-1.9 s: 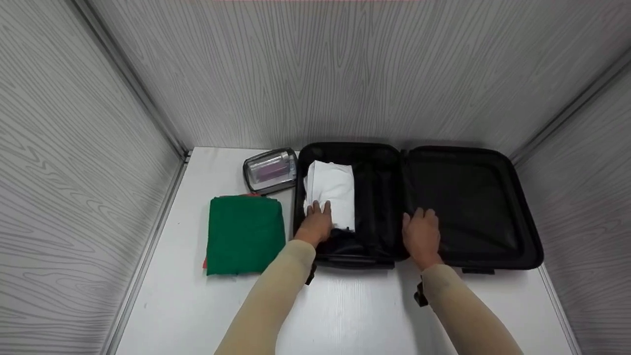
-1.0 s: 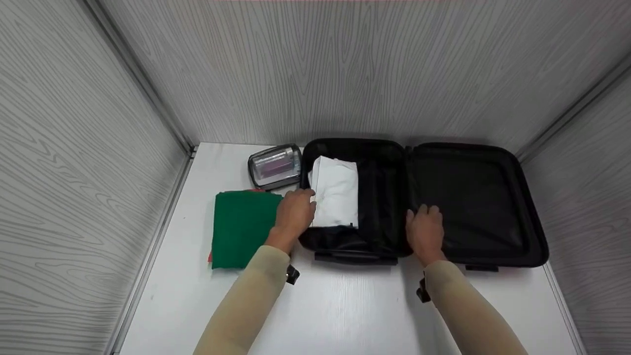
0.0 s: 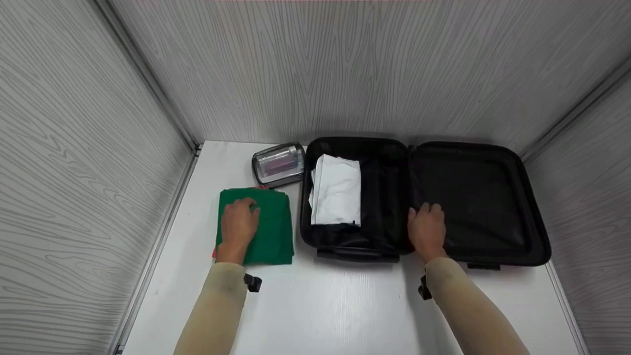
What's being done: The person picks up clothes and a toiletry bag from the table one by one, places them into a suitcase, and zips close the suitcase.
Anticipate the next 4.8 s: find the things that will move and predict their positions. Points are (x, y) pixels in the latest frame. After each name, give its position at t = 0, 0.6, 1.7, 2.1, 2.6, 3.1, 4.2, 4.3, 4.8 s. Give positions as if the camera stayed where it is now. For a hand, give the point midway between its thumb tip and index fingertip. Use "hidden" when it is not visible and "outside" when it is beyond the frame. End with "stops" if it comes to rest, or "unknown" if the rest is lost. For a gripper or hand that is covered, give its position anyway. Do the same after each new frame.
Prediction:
left hand: (254, 201) (229, 215) (223, 229) (222, 222) (226, 216) (230, 213) (237, 212) stops

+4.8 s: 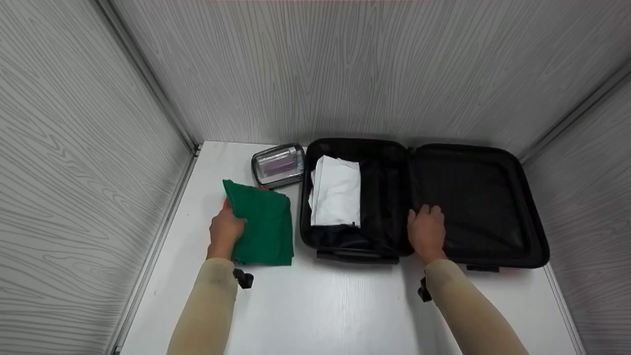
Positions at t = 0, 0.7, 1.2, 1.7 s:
green folded shirt: (262, 225) (266, 219) (267, 210) (273, 195)
left hand: (236, 213) (246, 202) (257, 194) (259, 172)

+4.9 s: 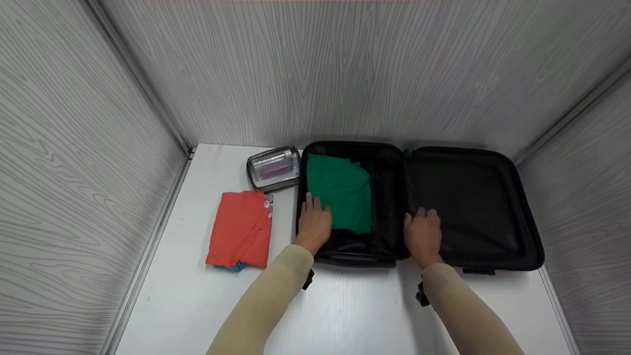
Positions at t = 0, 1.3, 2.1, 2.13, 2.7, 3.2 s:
left hand: (322, 211) (320, 214) (319, 198) (318, 198) (312, 197) (300, 193)

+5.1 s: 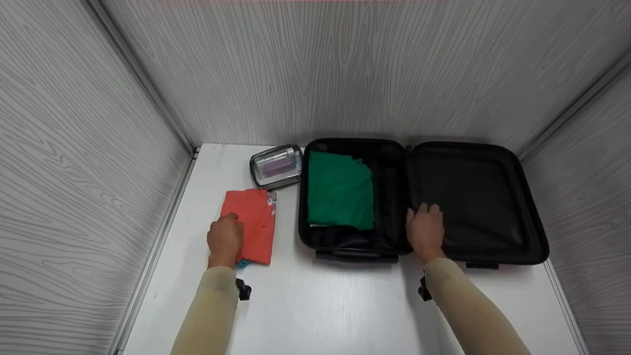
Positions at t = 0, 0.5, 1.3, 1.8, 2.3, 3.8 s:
coral red folded shirt: (246, 226) (245, 226) (248, 227) (252, 226) (257, 223) (277, 192)
left hand: (234, 215) (226, 219) (223, 223) (235, 221) (242, 217) (268, 183)

